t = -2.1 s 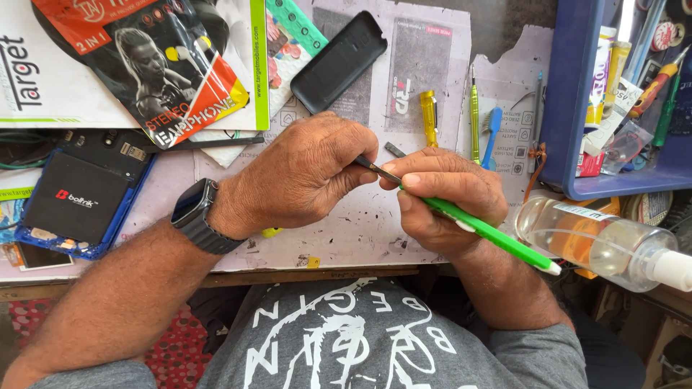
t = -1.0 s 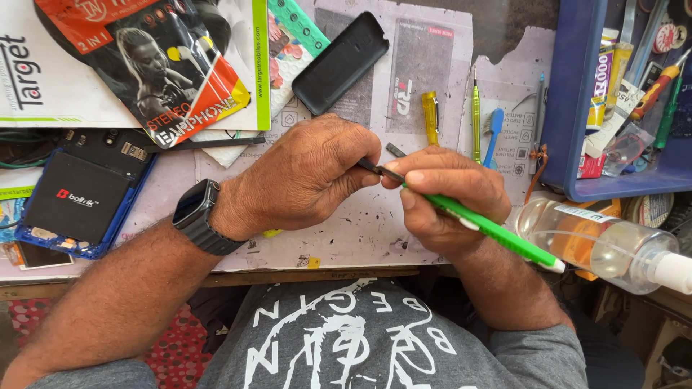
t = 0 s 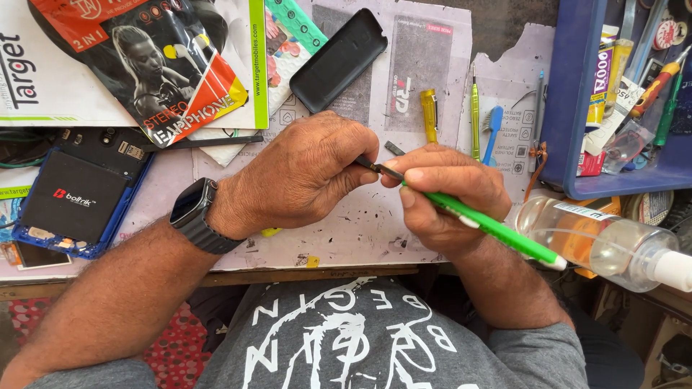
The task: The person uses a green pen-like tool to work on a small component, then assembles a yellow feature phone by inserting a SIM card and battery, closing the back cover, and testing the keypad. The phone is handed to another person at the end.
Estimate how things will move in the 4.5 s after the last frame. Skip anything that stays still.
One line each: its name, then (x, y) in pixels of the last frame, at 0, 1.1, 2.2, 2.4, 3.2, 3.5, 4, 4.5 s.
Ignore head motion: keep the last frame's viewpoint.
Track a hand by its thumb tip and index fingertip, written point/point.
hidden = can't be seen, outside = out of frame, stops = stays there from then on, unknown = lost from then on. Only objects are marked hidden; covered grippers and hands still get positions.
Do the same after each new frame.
green pen-like blade tool: (482, 221) (482, 227) (402, 183) stops
black phone battery: (364, 162) (362, 161) (362, 137) (386, 184) (395, 168) (390, 195) (322, 184) (340, 186)
yellow feature phone: (270, 231) (270, 231) (270, 231) (282, 209) (310, 155) (316, 190) (312, 201) (305, 169)
left hand: (379, 183)/(371, 159) (373, 182)/(367, 159) (359, 139)/(362, 127) (360, 184)/(370, 180) (303, 177)/(272, 144) (323, 163)/(325, 152) (296, 152)/(349, 161) (326, 174)/(366, 150)
right hand: (401, 184)/(411, 168) (405, 180)/(415, 173) (430, 147)/(420, 129) (432, 180)/(380, 162) (410, 170)/(402, 147) (409, 197)/(407, 167) (334, 187)/(341, 173) (345, 193)/(370, 159)

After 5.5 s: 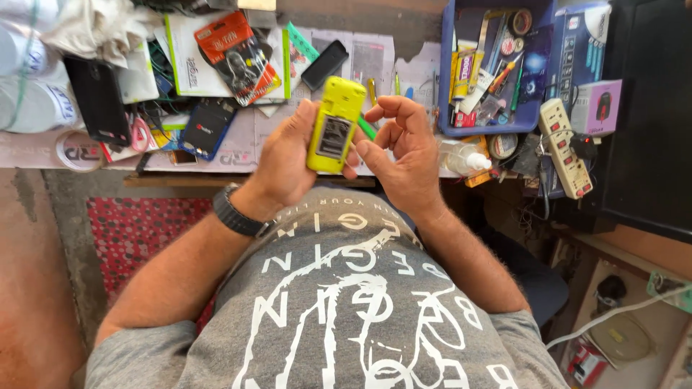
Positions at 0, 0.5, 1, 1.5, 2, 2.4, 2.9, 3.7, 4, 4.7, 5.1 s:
yellow feature phone: (336, 125) (315, 141) (302, 137) stops
white and green Target notebook: (216, 59) (216, 59) (216, 59) (216, 59) (228, 75) (232, 63) (125, 97) (280, 108) (278, 109) (278, 105) (292, 108)
red and black earphone packet: (238, 58) (238, 58) (238, 58) (238, 58) (234, 65) (229, 62) (226, 73) (221, 59) stops
left hand: (296, 106)/(336, 114) (332, 145)/(325, 135) (308, 121)/(307, 112) (209, 94)/(200, 79) (211, 81)/(169, 42) (213, 79)/(194, 71) (87, 108)/(87, 102) (318, 117)/(292, 105) (327, 119)/(296, 105) (329, 126)/(302, 107) (271, 102)/(276, 103)
right hand: (363, 142)/(383, 100) (361, 143)/(365, 129) (314, 109)/(317, 103) (298, 114)/(297, 110) (265, 97)/(265, 68) (251, 98)/(252, 53) (255, 106)/(242, 80) (311, 102)/(296, 102) (320, 104)/(294, 103) (324, 93)/(301, 107) (322, 101)/(315, 94)

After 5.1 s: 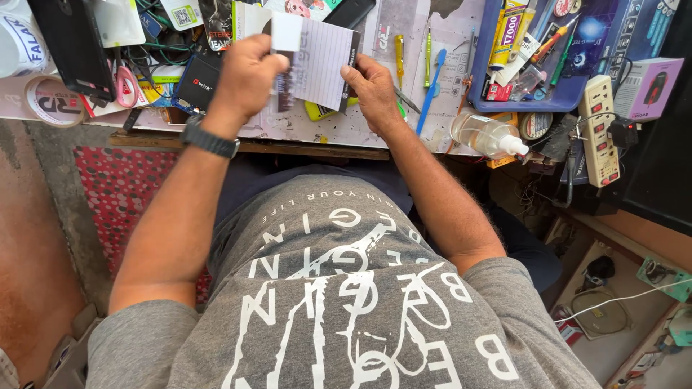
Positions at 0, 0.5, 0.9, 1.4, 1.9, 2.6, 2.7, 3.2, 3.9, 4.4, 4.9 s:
white and green Target notebook: (303, 65) (246, 51) (246, 44) (244, 55) (248, 53) (252, 53) (252, 52) (253, 52) (249, 51) (293, 59) (293, 66)
small white paper scrap: hidden hidden hidden hidden hidden hidden hidden hidden (383, 95) (349, 74) (353, 72)
left hand: (280, 57)/(285, 59) (146, 38)/(137, 51) (206, 53)/(213, 40) (276, 55)/(283, 42) (306, 54)/(286, 51) (310, 63)/(290, 53) (309, 63)/(289, 53) (311, 61)/(289, 50) (267, 66)/(240, 58) (219, 83)/(221, 66) (254, 63)/(221, 47)
right hand: (338, 59)/(329, 50) (343, 64)/(360, 30) (294, 48)/(300, 17) (304, 68)/(300, 58) (301, 68)/(305, 63) (302, 69)/(303, 67) (301, 69)/(304, 68) (300, 72)/(302, 72) (386, 89)/(386, 91) (341, 64)/(343, 68) (320, 78)/(310, 73)

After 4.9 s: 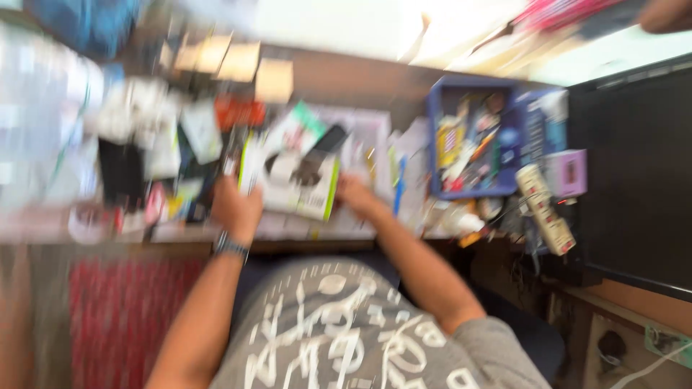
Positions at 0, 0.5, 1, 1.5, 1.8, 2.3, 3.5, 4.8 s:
white and green Target notebook: (288, 176) (224, 167) (220, 161) stops
small white paper scrap: (336, 176) (340, 174) (344, 171) (345, 176) (344, 177) (342, 182) (344, 195) (341, 211)
left hand: (256, 176)/(230, 166) (222, 139)/(221, 120) (301, 179)/(312, 175) (331, 188)/(329, 190) (333, 183)/(334, 187) (340, 188)/(339, 184) (343, 199)/(346, 193) (336, 209)/(339, 208)
right hand: (310, 183)/(302, 180) (298, 210)/(298, 210) (354, 175)/(357, 162) (351, 181)/(362, 157) (349, 181)/(353, 166) (347, 187)/(346, 177) (353, 191)/(353, 187) (346, 209)/(346, 201)

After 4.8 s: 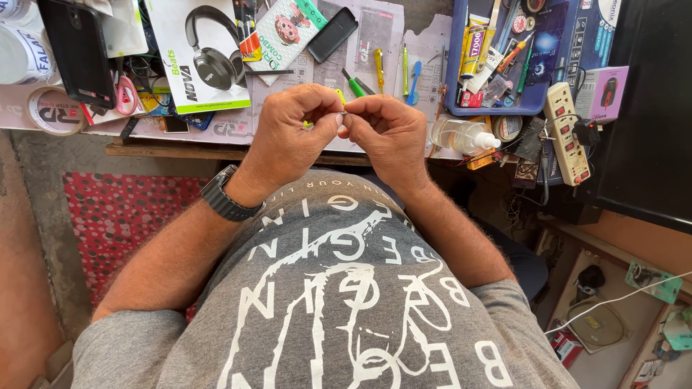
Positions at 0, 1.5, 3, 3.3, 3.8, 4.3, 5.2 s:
small white paper scrap: (342, 119) (346, 117) (361, 93) (370, 84) (363, 70) (358, 90) hidden
left hand: (336, 115)/(340, 113) (342, 115)/(343, 111) (356, 85)/(359, 89) (369, 83)/(370, 84) (366, 74)/(358, 66) (359, 81)/(355, 85) (347, 87)/(334, 86)
right hand: (348, 118)/(348, 108) (353, 125)/(352, 118) (363, 98)/(364, 92) (374, 89)/(377, 82) (363, 76)/(369, 77) (362, 95)/(359, 75) (352, 94)/(350, 91)

